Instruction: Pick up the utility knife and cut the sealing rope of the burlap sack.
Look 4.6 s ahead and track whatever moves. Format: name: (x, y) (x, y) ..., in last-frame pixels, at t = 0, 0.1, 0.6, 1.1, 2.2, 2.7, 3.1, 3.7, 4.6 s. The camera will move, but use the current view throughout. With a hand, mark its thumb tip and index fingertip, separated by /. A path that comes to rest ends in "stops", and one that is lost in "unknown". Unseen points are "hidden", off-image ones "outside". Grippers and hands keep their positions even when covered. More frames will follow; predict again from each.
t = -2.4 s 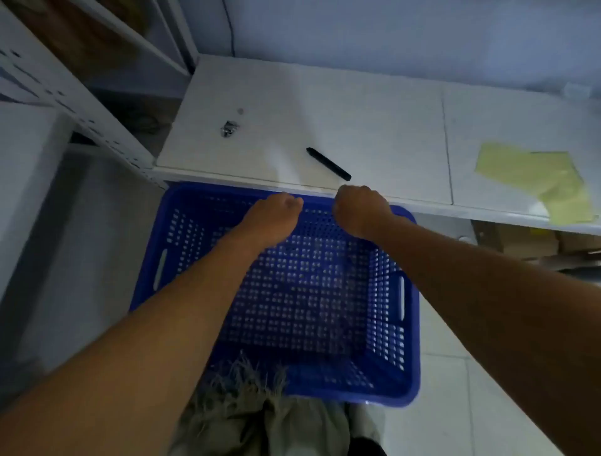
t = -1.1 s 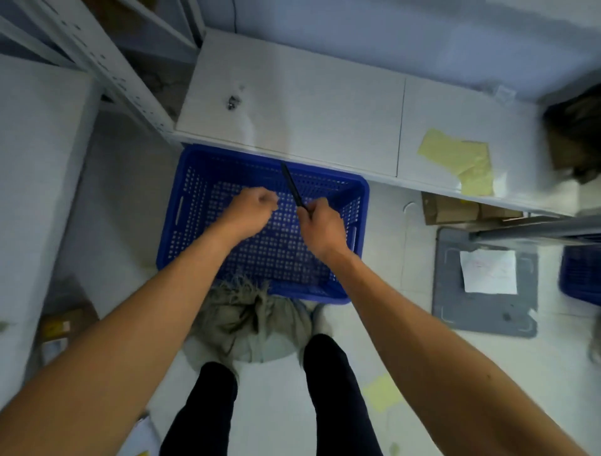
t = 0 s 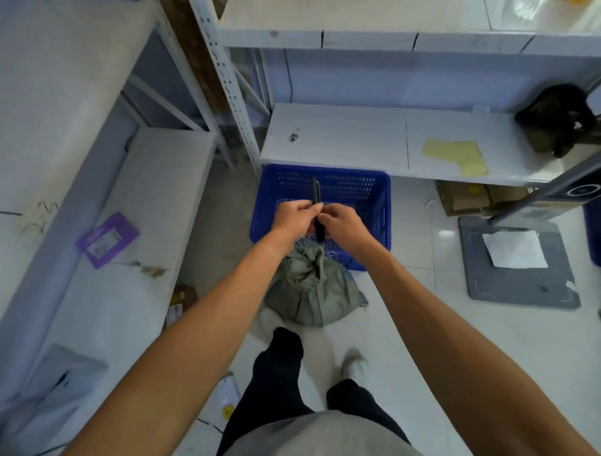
black utility knife: (318, 209) (326, 221) (333, 253) (331, 268) (337, 268) (371, 232) (409, 156) (437, 199) (330, 183)
green burlap sack: (312, 285) (312, 285) (312, 285) (312, 285) (313, 286) (327, 262) (357, 258) (335, 233) (330, 253)
left hand: (319, 204)/(321, 204) (326, 217)/(327, 215) (307, 252)/(315, 258) (293, 270)/(293, 272) (303, 272)/(303, 274) (331, 249)/(347, 216) (365, 213)/(378, 124) (404, 5)/outside (313, 151)/(329, 145)
right hand: (319, 215)/(313, 218) (320, 227)/(319, 230) (330, 259)/(333, 258) (329, 270)/(337, 277) (336, 274)/(335, 279) (358, 238)/(355, 253) (386, 168)/(404, 196) (391, 192)/(394, 192) (304, 191)/(311, 165)

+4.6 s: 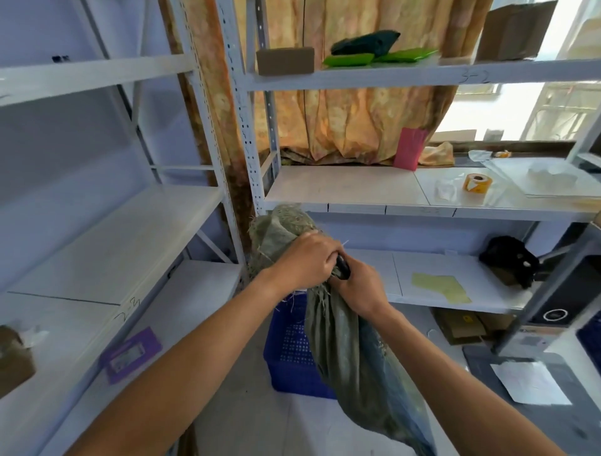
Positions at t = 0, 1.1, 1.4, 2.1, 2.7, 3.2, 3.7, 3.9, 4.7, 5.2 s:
black utility knife: (342, 269) (348, 280) (348, 279) (354, 279) (353, 273) (365, 274) (359, 282) (354, 279) (352, 269) (355, 287)
green burlap sack: (343, 329) (345, 340) (331, 336) (333, 333) (322, 318) (329, 323) (320, 309) (318, 306) (316, 310) (310, 316)
white sealing tie: hidden hidden hidden hidden (334, 277) (328, 281) (331, 270) (330, 264) (333, 266) (335, 268)
left hand: (333, 252)/(340, 251) (316, 311)/(323, 303) (334, 274)/(331, 279) (338, 288)/(343, 297) (334, 285)/(344, 282) (331, 282)/(337, 296) (333, 272)/(337, 288) (333, 270)/(333, 287) (336, 272)/(342, 285) (338, 278)/(349, 282)
right hand: (328, 276)/(331, 263) (341, 291)/(338, 286) (344, 286)/(342, 282) (347, 285)/(343, 281) (336, 276)/(337, 280) (370, 272)/(352, 273) (357, 286)/(348, 283) (353, 282)/(342, 274) (354, 270)/(346, 281) (347, 278)/(353, 284)

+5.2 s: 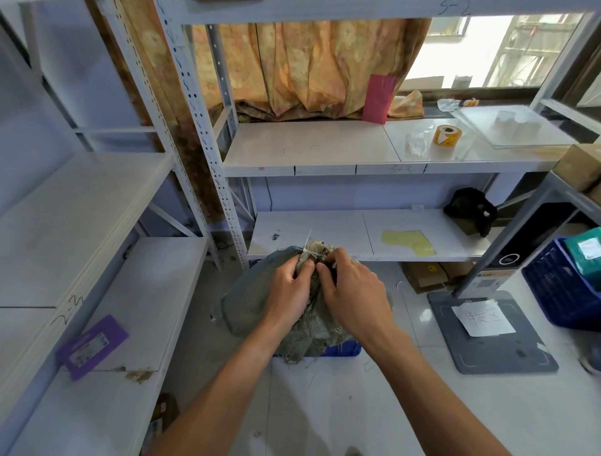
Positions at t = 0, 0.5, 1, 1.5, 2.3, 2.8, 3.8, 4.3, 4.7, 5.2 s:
black utility knife: (331, 269) (329, 272) (326, 264) (322, 259) (313, 251) (312, 254) (313, 245) (309, 241) (306, 233) (322, 220)
green burlap sack: (282, 306) (279, 308) (278, 308) (275, 310) (271, 307) (280, 308) (263, 298) (258, 306) (252, 299) (263, 312)
white sealing tie: (307, 246) (307, 250) (305, 248) (303, 244) (299, 240) (297, 243) (296, 231) (295, 226) (295, 219) (282, 239)
left hand: (311, 258)/(323, 261) (311, 261)/(324, 264) (310, 260)/(321, 266) (308, 258)/(307, 276) (301, 257)/(298, 270) (301, 261)/(295, 274) (299, 251)/(310, 253) (293, 245)/(293, 264) (296, 239)/(296, 258) (303, 256)/(307, 275)
right hand: (321, 260)/(328, 265) (323, 261)/(330, 263) (324, 257)/(331, 263) (317, 256)/(327, 259) (314, 255)/(328, 260) (312, 254)/(324, 259) (312, 243)/(317, 249) (309, 244)/(319, 250) (309, 235)/(316, 242) (326, 222)/(330, 229)

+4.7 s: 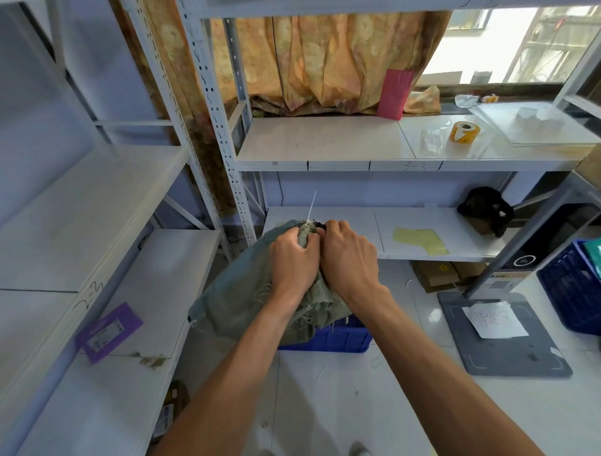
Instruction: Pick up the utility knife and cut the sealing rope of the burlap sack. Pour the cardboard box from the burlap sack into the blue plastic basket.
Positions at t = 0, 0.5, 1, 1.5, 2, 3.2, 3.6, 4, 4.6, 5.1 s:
black utility knife: (321, 227) (338, 214) (338, 231) (342, 237) (344, 242) (313, 252) (344, 236) (332, 256) (317, 254) (315, 260)
green burlap sack: (268, 290) (278, 303) (287, 296) (293, 294) (307, 313) (307, 338) (293, 341) (288, 320) (309, 316) (294, 323)
white sealing tie: (311, 212) (297, 232) (285, 224) (283, 229) (290, 237) hidden (320, 262) (326, 287) hidden hidden
left hand: (311, 232)/(311, 251) (317, 249)/(322, 268) (309, 240)/(309, 256) (310, 239)/(304, 237) (316, 246)/(306, 246) (302, 286)/(301, 272) (288, 297)/(283, 297) (292, 279)/(286, 273) (299, 261)/(307, 253) (298, 265)/(302, 251)
right hand: (324, 228)/(330, 235) (341, 215)/(345, 223) (333, 233)/(337, 234) (337, 242)/(332, 242) (339, 252)/(332, 244) (308, 259)/(314, 269) (337, 240)/(337, 250) (330, 262)/(332, 264) (310, 263)/(305, 257) (314, 274)/(318, 282)

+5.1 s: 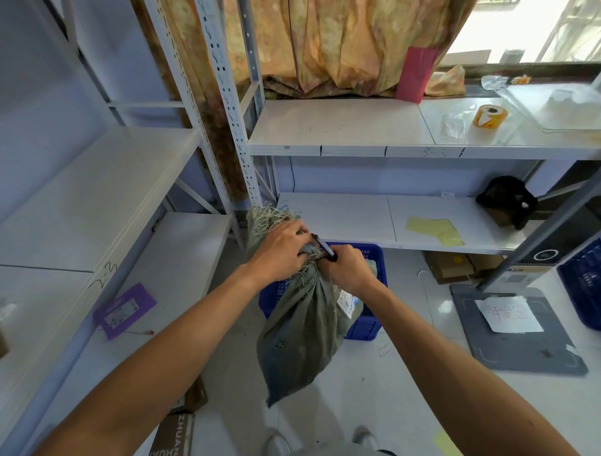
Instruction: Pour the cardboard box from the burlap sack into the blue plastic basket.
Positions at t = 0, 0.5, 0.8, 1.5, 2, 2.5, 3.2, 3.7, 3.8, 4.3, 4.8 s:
black utility knife: (326, 248) (322, 240) (312, 241) (328, 217) (346, 182) (345, 157) (326, 154) (327, 161) (333, 159) (338, 156) (338, 150)
green burlap sack: (302, 310) (309, 294) (301, 280) (311, 243) (329, 200) (322, 189) (301, 174) (310, 178) (311, 180) (319, 197) (332, 198)
left hand: (308, 252)/(313, 238) (330, 264)/(312, 256) (309, 258)/(308, 242) (312, 222)/(318, 212) (330, 199)/(330, 190) (318, 185)/(324, 180) (293, 169)/(297, 166) (293, 163)/(301, 162) (289, 168)/(298, 164) (295, 166)/(299, 171) (336, 175)/(334, 169)
right hand: (324, 262)/(328, 271) (319, 251)/(324, 262) (306, 250)/(314, 260) (321, 210)/(325, 220) (338, 189)/(341, 192) (339, 160)/(338, 169) (322, 163)/(323, 166) (319, 170)/(324, 170) (325, 168)/(328, 167) (327, 160)/(332, 159) (328, 155)/(332, 157)

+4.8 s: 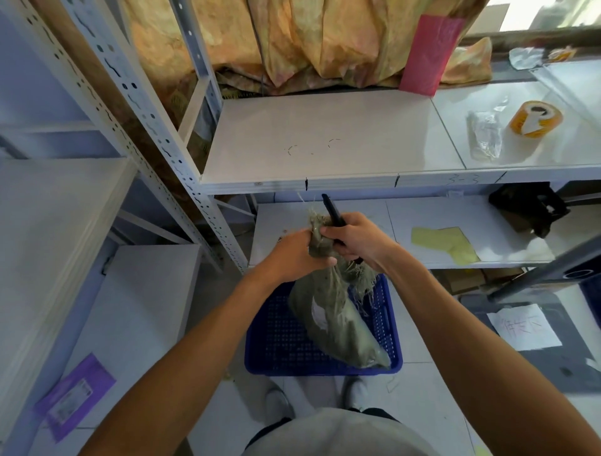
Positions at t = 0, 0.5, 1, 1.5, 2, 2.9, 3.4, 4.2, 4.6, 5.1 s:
black utility knife: (338, 222) (348, 203) (375, 192) (370, 213) (359, 209) (370, 261) (391, 267) (381, 262) (368, 262) (346, 261)
green burlap sack: (333, 301) (342, 291) (344, 286) (338, 252) (326, 249) (303, 263) (305, 276) (335, 303) (336, 302) (341, 307)
left hand: (336, 258)/(332, 239) (348, 238)/(340, 205) (329, 211)/(331, 213) (328, 159)/(346, 157) (273, 138)/(288, 124) (214, 162)/(224, 145) (203, 219)/(203, 211) (257, 288)/(258, 293) (281, 292)/(280, 291) (359, 287)/(357, 280)
right hand: (322, 231)/(330, 235) (342, 219)/(352, 225) (355, 202)/(369, 204) (358, 227)/(353, 214) (354, 222)/(360, 219) (371, 280)/(372, 268) (377, 275)/(379, 276) (379, 275)/(381, 263) (366, 264)/(369, 260) (347, 271)/(346, 256)

